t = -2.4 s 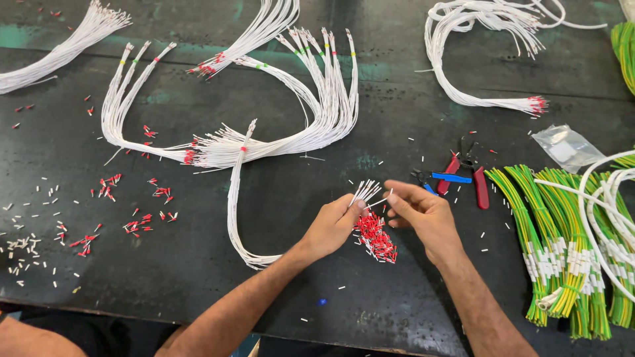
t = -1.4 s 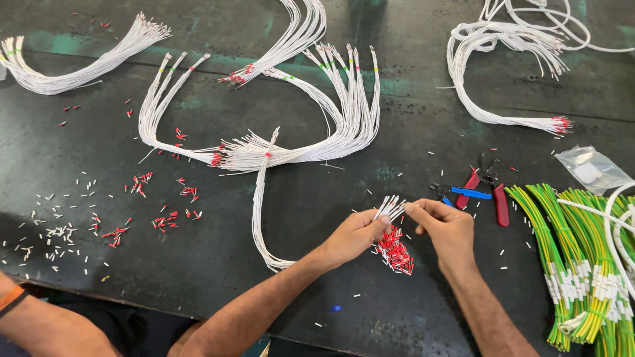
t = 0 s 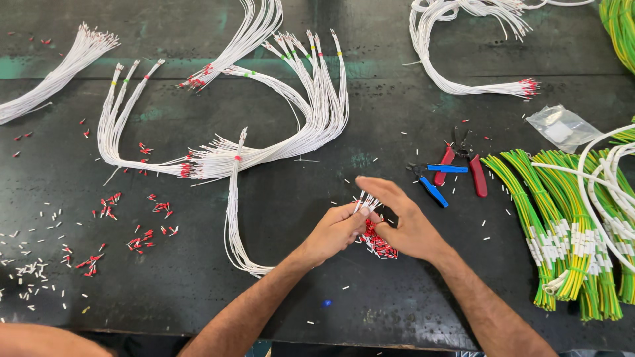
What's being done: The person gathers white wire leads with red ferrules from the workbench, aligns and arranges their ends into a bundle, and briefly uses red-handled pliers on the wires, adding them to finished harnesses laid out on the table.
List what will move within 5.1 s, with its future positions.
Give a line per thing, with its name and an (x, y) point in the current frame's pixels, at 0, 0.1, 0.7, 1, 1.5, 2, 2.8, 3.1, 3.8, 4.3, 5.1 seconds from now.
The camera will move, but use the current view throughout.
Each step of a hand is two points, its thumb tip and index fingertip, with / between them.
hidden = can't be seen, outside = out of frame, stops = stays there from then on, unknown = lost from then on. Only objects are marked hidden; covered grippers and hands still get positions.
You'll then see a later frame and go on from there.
white wire bundle with a red band: (242, 264) (242, 263) (245, 263) (248, 261) (252, 264) (250, 262) (261, 264) (247, 261) stops
left hand: (364, 208)/(375, 222) (363, 207)/(375, 222) (363, 208)/(370, 218) (364, 210)/(370, 220) (366, 213)/(370, 219) (362, 212)/(371, 215) (373, 231)/(384, 235) (367, 223)/(374, 219) (367, 224)/(374, 223) (362, 212)/(362, 221) (364, 214)/(368, 213)
right hand: (378, 224)/(368, 170) (377, 223)/(368, 170) (375, 202)/(368, 194) (378, 201)/(374, 196) (380, 199)/(371, 196) (378, 201)/(370, 199) (444, 170)/(436, 166) (389, 216)/(381, 200) (392, 215)/(390, 207) (408, 199)/(408, 193) (385, 209)/(383, 206)

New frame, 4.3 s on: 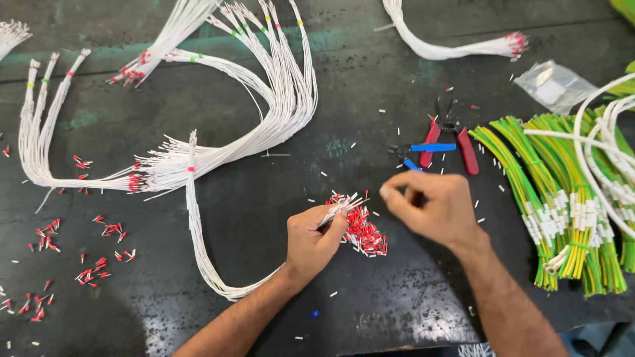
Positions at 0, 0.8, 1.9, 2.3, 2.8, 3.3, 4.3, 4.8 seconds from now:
blue-handled wire cutters: (415, 156) (415, 156) (412, 156) (377, 192) (370, 201) (379, 198) (369, 208) (369, 208)
left hand: (343, 209)/(344, 219) (345, 211)/(350, 209) (330, 206)/(334, 199) (334, 200)/(334, 196) (324, 197)/(334, 200) (332, 197)/(336, 195) (340, 206)/(346, 200) (341, 207)/(347, 198)
right hand: (393, 189)/(392, 181) (369, 202)/(366, 198) (402, 169)/(419, 151) (368, 202)/(370, 178) (368, 218)/(364, 187) (364, 202)/(361, 182) (357, 211)/(350, 181) (357, 210)/(351, 182)

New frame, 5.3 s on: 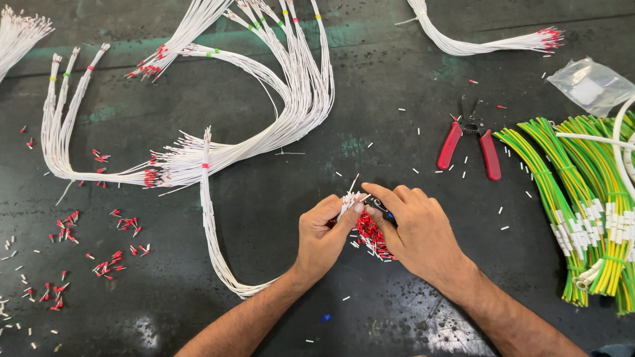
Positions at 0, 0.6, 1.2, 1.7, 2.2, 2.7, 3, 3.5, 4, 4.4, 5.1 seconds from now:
blue-handled wire cutters: (386, 212) (392, 223) (390, 220) (392, 211) (401, 211) (393, 214) (392, 214) (391, 210) (387, 213) stops
left hand: (357, 209)/(363, 197) (356, 209)/(366, 205) (356, 208)/(366, 204) (355, 205)/(365, 202) (357, 209)/(364, 207) (365, 214)/(365, 203) (364, 211)/(363, 202) (369, 218)/(370, 211) (357, 205)/(360, 204) stops
right hand: (372, 215)/(367, 186) (373, 226)/(367, 235) (370, 226)/(368, 229) (388, 217)/(378, 192) (374, 210)/(375, 198) (389, 219)/(380, 202) (384, 217)/(378, 202) (378, 210)/(383, 202) (381, 219)/(374, 195) (382, 221)/(371, 196) (375, 219)/(368, 196)

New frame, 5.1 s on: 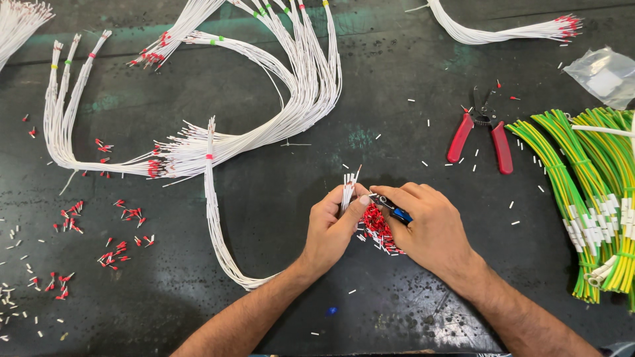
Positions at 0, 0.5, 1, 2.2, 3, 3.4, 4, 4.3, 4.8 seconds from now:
right hand: (382, 212)/(376, 188) (384, 214)/(375, 205) (392, 211)/(381, 195) (390, 208)/(382, 190) (385, 213)/(378, 192) (383, 212)/(377, 191) (383, 212)/(375, 189) (380, 213)/(374, 193) (384, 210)/(380, 205)

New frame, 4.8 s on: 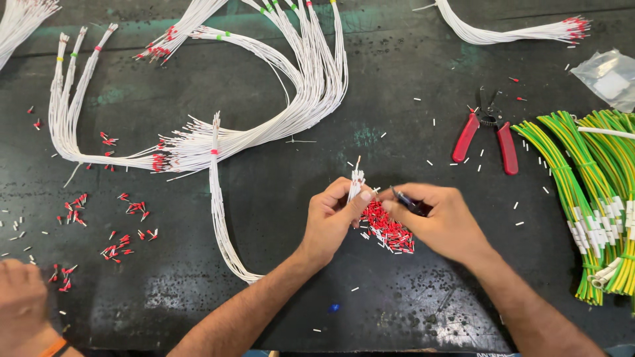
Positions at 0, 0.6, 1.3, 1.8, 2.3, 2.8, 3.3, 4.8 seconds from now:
blue-handled wire cutters: (410, 203) (407, 207) (415, 206) (488, 185) (479, 183) stops
left hand: (366, 195)/(372, 197) (371, 201)/(374, 202) (375, 204)/(379, 206) (367, 201)/(371, 203) (354, 191)/(363, 189) (360, 202)/(374, 197) (346, 197)/(369, 194) (369, 209)/(374, 201)
right hand: (389, 209)/(385, 203) (387, 208)/(385, 191) (390, 210)/(385, 198) (439, 171)/(441, 155) (392, 213)/(392, 188) (395, 205)/(385, 191) (398, 193)/(395, 173) (408, 184)/(400, 174)

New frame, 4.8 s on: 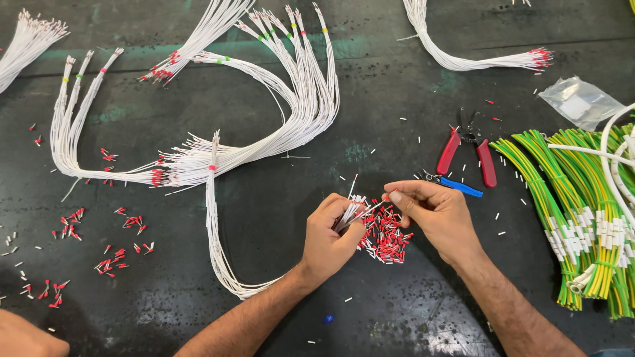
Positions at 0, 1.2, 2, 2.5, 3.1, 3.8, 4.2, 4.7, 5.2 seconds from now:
left hand: (360, 221)/(365, 213) (357, 218)/(363, 212) (361, 232)/(359, 226) (368, 247)/(370, 240) stops
right hand: (396, 197)/(388, 187) (390, 204)/(385, 195) (406, 189)/(402, 177) (399, 195)/(393, 187) (395, 199)/(387, 189) (395, 200)/(387, 189) (393, 202)/(385, 192) (404, 193)/(402, 174) (465, 327)/(465, 329)

